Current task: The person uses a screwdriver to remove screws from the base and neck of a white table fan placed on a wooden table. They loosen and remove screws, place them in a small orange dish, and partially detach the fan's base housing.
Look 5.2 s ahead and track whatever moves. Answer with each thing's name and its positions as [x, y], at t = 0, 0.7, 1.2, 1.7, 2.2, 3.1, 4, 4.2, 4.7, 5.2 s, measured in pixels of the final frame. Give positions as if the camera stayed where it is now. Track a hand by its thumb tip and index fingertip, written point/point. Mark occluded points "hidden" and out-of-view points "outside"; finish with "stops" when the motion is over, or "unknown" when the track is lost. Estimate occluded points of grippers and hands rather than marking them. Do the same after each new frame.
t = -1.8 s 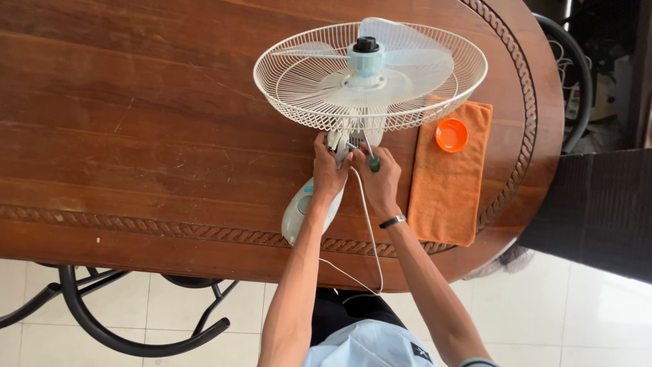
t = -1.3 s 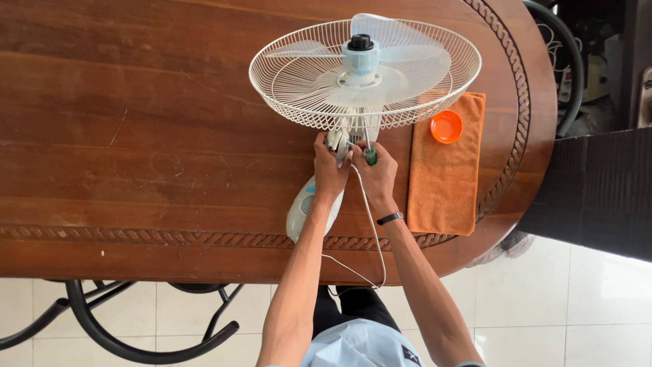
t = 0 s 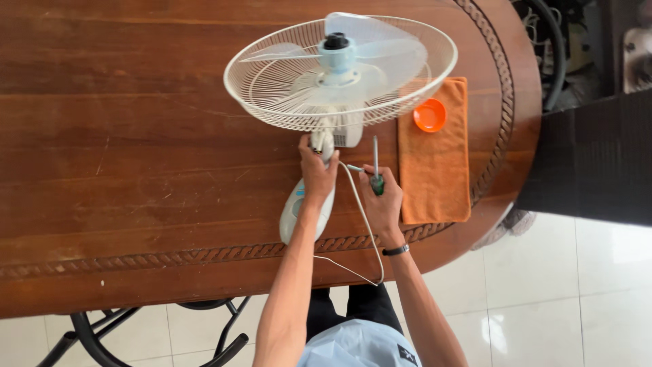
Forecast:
white fan head with blades and wire guard: [340, 75] [354, 77] stops
white fan base housing: [306, 207] [348, 200] stops
green-handled screwdriver: [377, 171] [491, 126] [474, 108] [489, 117] [522, 145] [517, 160] [520, 174] [520, 174] [520, 174] [495, 174]
small orange dish: [429, 115] [429, 115] [435, 118] [454, 118] [492, 142] [509, 153] stops
orange cloth: [434, 153] [434, 153] [434, 153] [434, 153] [434, 153] [431, 147] [436, 150] [430, 160] [422, 159] [416, 153]
silver bolt: [354, 168] [457, 126] [448, 117] [457, 120] [492, 144] [510, 154] stops
left hand: [337, 152]/[311, 134] [417, 155]/[414, 148] [422, 128]/[414, 122] [433, 128]/[428, 122] [443, 167]/[441, 158] [406, 206]/[410, 197] [402, 208]/[406, 203] [407, 214]/[404, 212] [373, 148]/[363, 142] [390, 185]/[372, 163]
right hand: [362, 174]/[367, 170] [457, 129]/[456, 132] [445, 122]/[448, 123] [458, 128]/[457, 137] [486, 154]/[483, 165] [482, 169]/[492, 176] [435, 231]/[440, 206] [447, 229]/[447, 216] [464, 132]/[479, 115] [473, 186]/[491, 189]

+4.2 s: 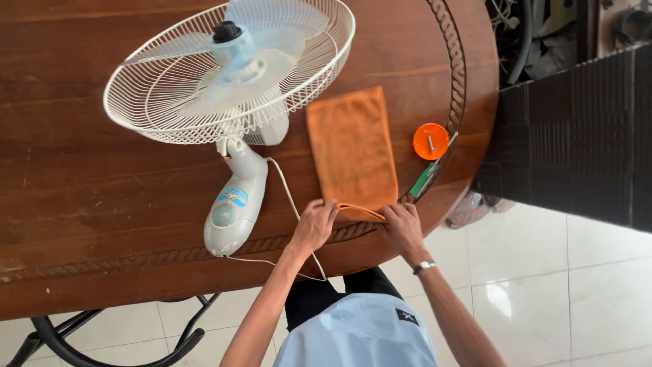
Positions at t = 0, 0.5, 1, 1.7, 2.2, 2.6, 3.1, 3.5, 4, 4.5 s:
green-handled screwdriver: [431, 169] [431, 169] [430, 164] [410, 208] [405, 213] [399, 209] stops
orange cloth: [352, 153] [334, 154] [340, 145] [376, 138] stops
white power cord: [291, 202] [291, 202] [291, 202] [311, 206] [308, 211] [336, 271] [341, 241] [365, 234] [333, 218] [349, 186]
left hand: [337, 210]/[335, 207] [289, 143]/[281, 136] [324, 178]/[304, 157] [324, 273]/[336, 267] [315, 266]/[320, 264] [325, 258]/[336, 258] [280, 233]/[277, 218] [332, 281]/[334, 273] [279, 195]/[294, 194] [319, 221]/[346, 226]
right hand: [380, 224]/[378, 210] [375, 123]/[389, 103] [412, 176]/[432, 178] [392, 216]/[403, 219] [395, 219]/[410, 222] [335, 279]/[341, 267] [360, 270]/[365, 292] [452, 166]/[434, 192] [332, 242]/[324, 258] [427, 144]/[431, 176]

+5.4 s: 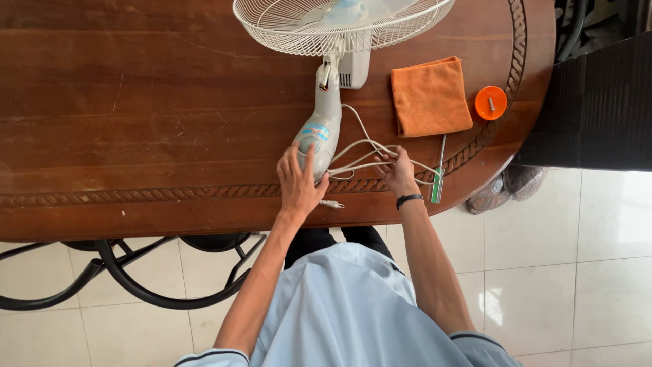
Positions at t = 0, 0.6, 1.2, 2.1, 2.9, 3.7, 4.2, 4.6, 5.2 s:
white fan head with blades and wire guard: [344, 16] [344, 16] [341, 7] [332, 5] outside outside outside outside [295, 64]
white fan base housing: [318, 133] [311, 132] [309, 130] [309, 145] [317, 145] [321, 141] [332, 149] [341, 177] [334, 158]
green-handled screwdriver: [440, 171] [440, 171] [440, 171] [440, 171] [440, 171] [440, 171] [440, 171] [440, 171] [449, 159]
white power cord: [369, 155] [369, 158] [365, 156] [367, 168] stops
left hand: [326, 174]/[314, 144] [317, 182]/[302, 137] [317, 181]/[306, 135] [307, 112]/[296, 98] [327, 75]/[328, 72] [346, 98]/[336, 75] [350, 100]/[337, 72] [346, 116]/[337, 110] [331, 132]/[309, 116]
right hand: [400, 148]/[389, 154] [408, 155]/[393, 172] [414, 154]/[401, 187] [324, 78]/[338, 74] [338, 72]/[345, 65] [354, 71]/[355, 79] [361, 66]/[354, 74] [358, 68]/[353, 69] [442, 167]/[439, 164]

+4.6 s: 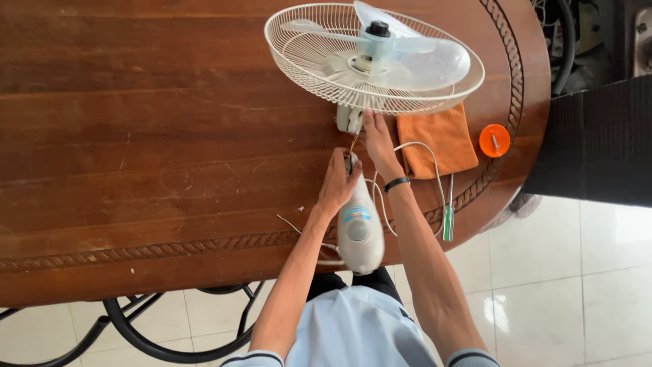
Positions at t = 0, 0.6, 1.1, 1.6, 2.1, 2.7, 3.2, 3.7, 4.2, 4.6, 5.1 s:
white fan head with blades and wire guard: [371, 63] [332, 135] stops
white fan base housing: [359, 220] [349, 201] [346, 195] [349, 191] [347, 191] [356, 192] [355, 195] stops
green-handled screwdriver: [450, 208] [464, 194] [459, 194] [471, 211] [433, 206] [429, 220] [426, 230] [421, 234] [420, 232] [418, 231] [415, 233]
left hand: [360, 160]/[349, 154] [346, 177]/[322, 160] [352, 239]/[338, 201] [353, 244]/[334, 207] [361, 210]/[333, 186] [359, 171]/[343, 156] [362, 165]/[355, 154] [369, 164]/[360, 154] [369, 164]/[360, 154] [370, 166]/[360, 154] [370, 171]/[360, 157]
right hand: [368, 112]/[361, 111] [457, 201]/[453, 197] [449, 209]/[460, 209] [464, 222]/[464, 222] [441, 209]/[436, 210] [438, 220]/[434, 219] [433, 229]/[432, 211] [429, 231]/[427, 215] [429, 229]/[427, 214] [428, 227]/[423, 214] [433, 220]/[409, 227]

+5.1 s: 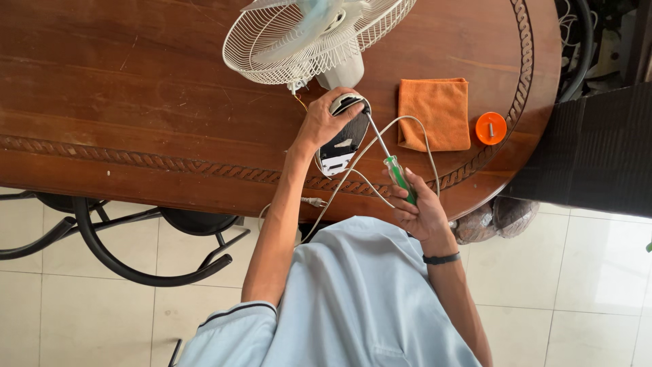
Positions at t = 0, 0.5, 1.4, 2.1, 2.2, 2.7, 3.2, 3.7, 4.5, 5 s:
green-handled screwdriver: [389, 158] [392, 154] [385, 159] [380, 165] [380, 168] [379, 164] [380, 168] [378, 169] stops
left hand: [362, 108]/[356, 98] [361, 113]/[352, 98] [359, 117]/[352, 103] [350, 122]/[344, 108] [352, 123]/[345, 107] [352, 119]/[347, 105] [355, 122]/[349, 107] stops
right hand: [410, 170]/[387, 173] [394, 177]/[403, 163] [390, 176]/[389, 171] [403, 179]/[386, 170] [400, 177]/[377, 177] [379, 181]/[385, 171] [387, 181]/[382, 181] [380, 187]/[382, 182] [393, 185]/[382, 181] [389, 190]/[384, 184]

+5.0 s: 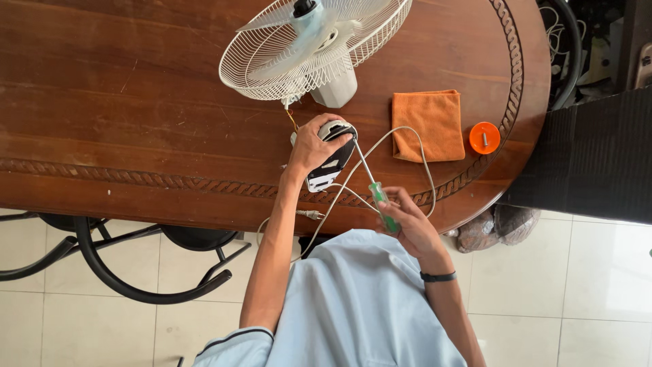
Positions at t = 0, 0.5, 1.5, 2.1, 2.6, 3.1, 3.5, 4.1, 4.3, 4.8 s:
green-handled screwdriver: [374, 185] [374, 188] [376, 185] [374, 184] [375, 186] [371, 188] [369, 185] [394, 177] [390, 142] [389, 134]
right hand: [386, 202]/[381, 196] [378, 204]/[379, 202] [380, 198]/[377, 196] [384, 194]/[374, 195] [389, 191]/[376, 197] [388, 194]/[370, 201] [382, 196]/[370, 197] [388, 186]/[386, 192] [365, 153]/[372, 160] [361, 138]/[374, 145]

